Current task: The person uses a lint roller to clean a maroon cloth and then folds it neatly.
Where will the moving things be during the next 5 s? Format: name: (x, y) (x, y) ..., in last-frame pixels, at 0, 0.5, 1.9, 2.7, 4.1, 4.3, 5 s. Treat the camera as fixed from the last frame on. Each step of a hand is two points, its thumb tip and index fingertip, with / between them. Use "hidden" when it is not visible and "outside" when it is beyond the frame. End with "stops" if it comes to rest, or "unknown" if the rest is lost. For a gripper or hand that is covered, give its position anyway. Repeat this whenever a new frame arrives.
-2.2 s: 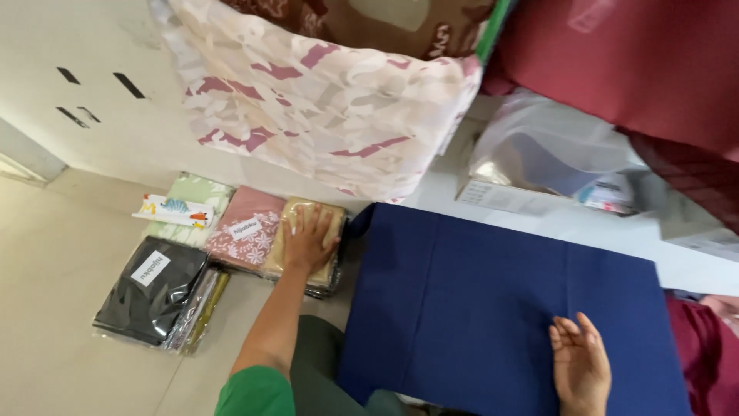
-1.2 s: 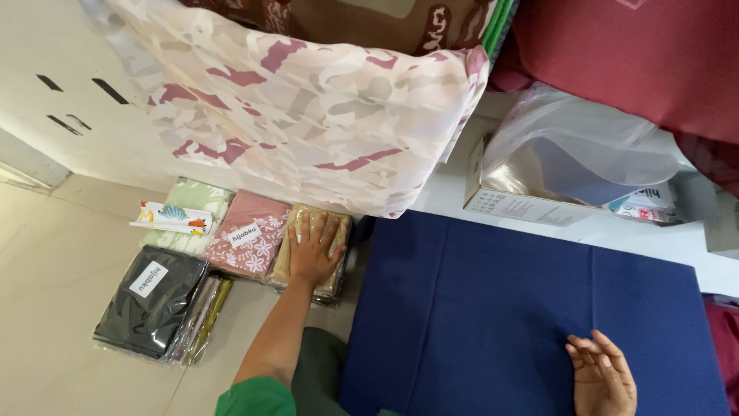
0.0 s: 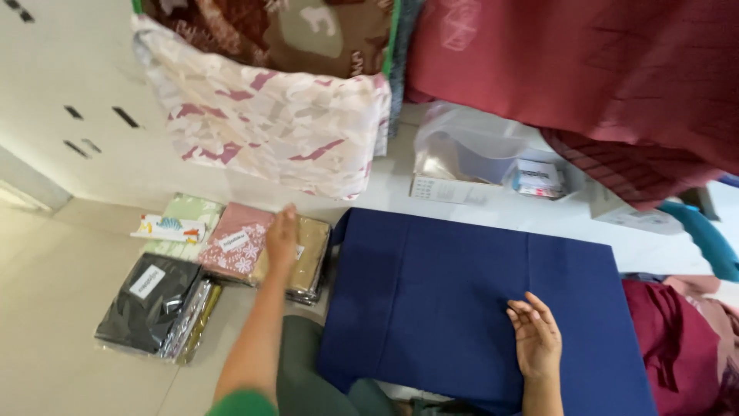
maroon cloth: (672, 341) (672, 341) outside (612, 364) (459, 351) (465, 360) (476, 391)
left hand: (295, 216)/(298, 208) (477, 295)/(481, 277) (724, 402)/(726, 402) (452, 243)/(453, 228) outside outside (308, 329)/(317, 323)
right hand: (533, 313)/(528, 295) (544, 312)/(545, 298) outside outside outside outside outside

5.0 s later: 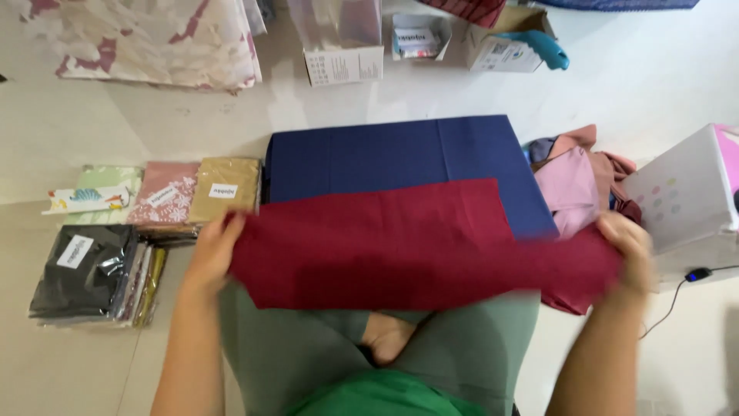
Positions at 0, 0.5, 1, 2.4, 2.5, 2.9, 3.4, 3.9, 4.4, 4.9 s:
maroon cloth: (416, 252) (393, 212) (398, 211) (389, 253) (388, 265) (389, 277) (392, 275) (396, 204) (392, 195) (393, 193)
left hand: (243, 217)/(254, 216) (287, 202)/(273, 197) (300, 181)/(299, 179) (293, 349)/(295, 346) (287, 355)/(295, 356) (284, 364)/(288, 343) (288, 199)/(275, 195) (276, 119)/(258, 116) (296, 137)/(283, 127) (367, 147)/(360, 126)
right hand: (601, 243)/(598, 224) (497, 203)/(503, 190) (491, 204)/(495, 192) (506, 346)/(505, 340) (509, 356)/(520, 352) (507, 344)/(509, 332) (495, 197)/(507, 197) (529, 114)/(536, 115) (488, 125)/(491, 118) (392, 155)/(394, 132)

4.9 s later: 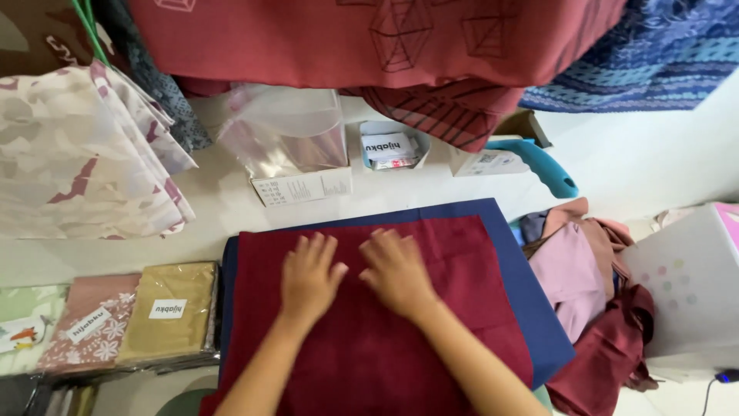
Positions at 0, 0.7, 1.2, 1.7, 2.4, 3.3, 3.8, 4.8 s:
maroon cloth: (372, 324) (370, 336) (373, 335) (380, 353) (375, 356) (373, 360) (373, 339) (380, 349)
blue lint roller: (538, 161) (538, 161) (538, 161) (540, 214) (386, 234) (435, 232) (523, 379) (528, 369)
left hand: (337, 267)/(328, 242) (301, 318)/(287, 284) (278, 342)/(262, 308) (279, 347)/(263, 311) (280, 347)/(265, 311) (281, 347)/(266, 312) (283, 343)/(269, 307) (283, 340)/(266, 307)
right hand: (367, 273)/(368, 245) (426, 322)/(430, 285) (576, 193)/(595, 208) (555, 272)/(566, 231) (390, 262)/(394, 240) (440, 259)/(446, 236) outside/(543, 386) outside/(543, 385)

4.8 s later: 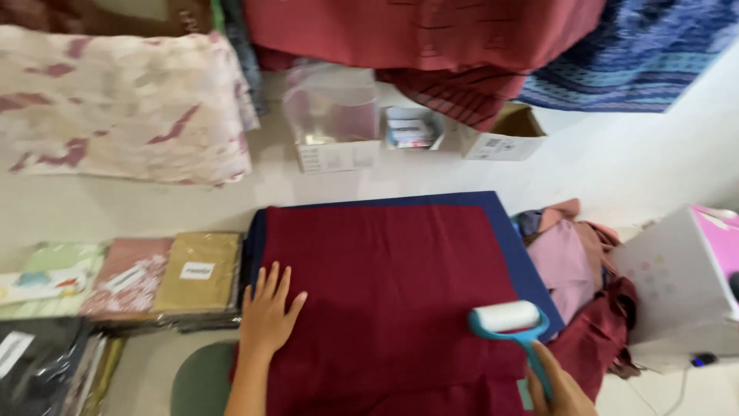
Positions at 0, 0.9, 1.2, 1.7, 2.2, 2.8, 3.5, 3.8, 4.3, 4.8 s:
blue lint roller: (517, 330) (421, 331) (385, 302) (300, 244) (435, 302) (411, 281) (439, 210) (476, 306) (495, 239) (514, 296)
left hand: (303, 295)/(288, 267) (285, 289)/(270, 271) (270, 285)/(253, 263) (266, 291)/(251, 262) (298, 291)/(277, 266) stops
right hand: (524, 374)/(530, 343) (441, 364)/(435, 333) (408, 324)/(400, 300) (315, 269)/(309, 246) (449, 335)/(450, 303) (420, 314)/(423, 286) (441, 233)/(446, 215) (482, 343)/(489, 313) (497, 267)/(503, 247) (516, 330)/(525, 303)

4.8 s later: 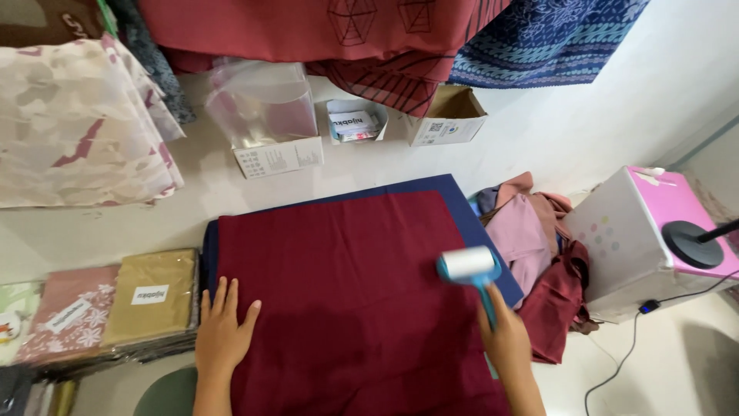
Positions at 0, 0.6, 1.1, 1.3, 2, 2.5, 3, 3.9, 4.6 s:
maroon cloth: (352, 310) (351, 338) (351, 333) (350, 337) (350, 332) (349, 319) (346, 321) (353, 298) (358, 334)
blue lint roller: (475, 275) (336, 320) (322, 317) (433, 323) (370, 231) (467, 289) (436, 233) (471, 93) (472, 122)
left hand: (257, 303)/(233, 281) (179, 323)/(182, 303) (253, 316)/(244, 292) (266, 321)/(248, 297) (266, 323)/(247, 295) (270, 322)/(251, 293) (269, 322)/(250, 293) (270, 317)/(252, 289) (195, 333)/(198, 318)
right hand: (480, 308)/(486, 281) (362, 330)/(347, 314) (350, 327)/(332, 310) (461, 342)/(445, 320) (380, 258)/(381, 235) (475, 320)/(479, 295) (443, 259)/(445, 239) (487, 128)/(491, 108) (485, 294)/(484, 295)

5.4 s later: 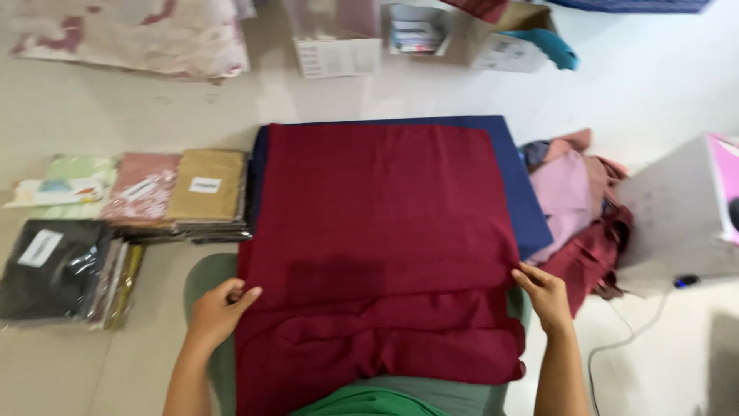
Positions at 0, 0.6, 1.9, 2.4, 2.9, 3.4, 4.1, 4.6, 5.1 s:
maroon cloth: (381, 254) (384, 253) (378, 208) (377, 217) (376, 227) (380, 231) (381, 232) (392, 235) (383, 225)
blue lint roller: (546, 44) (546, 44) (546, 44) (546, 44) (546, 44) (546, 44) (546, 44) (536, 33) (426, 183)
left hand: (257, 291)/(248, 297) (239, 261)/(235, 268) (273, 137)/(266, 138) (254, 185)/(248, 175) (253, 260)/(242, 258) (253, 270)/(242, 261) (253, 274)/(246, 266) (261, 268)/(253, 261) (258, 263)/(256, 261)
right hand: (513, 273)/(517, 263) (538, 254)/(535, 253) (487, 132)/(495, 134) (529, 150)/(532, 166) (492, 258)/(515, 257) (519, 262)/(530, 256) (523, 245)/(530, 244) (544, 37)/(569, 19) (467, 225)/(470, 209)

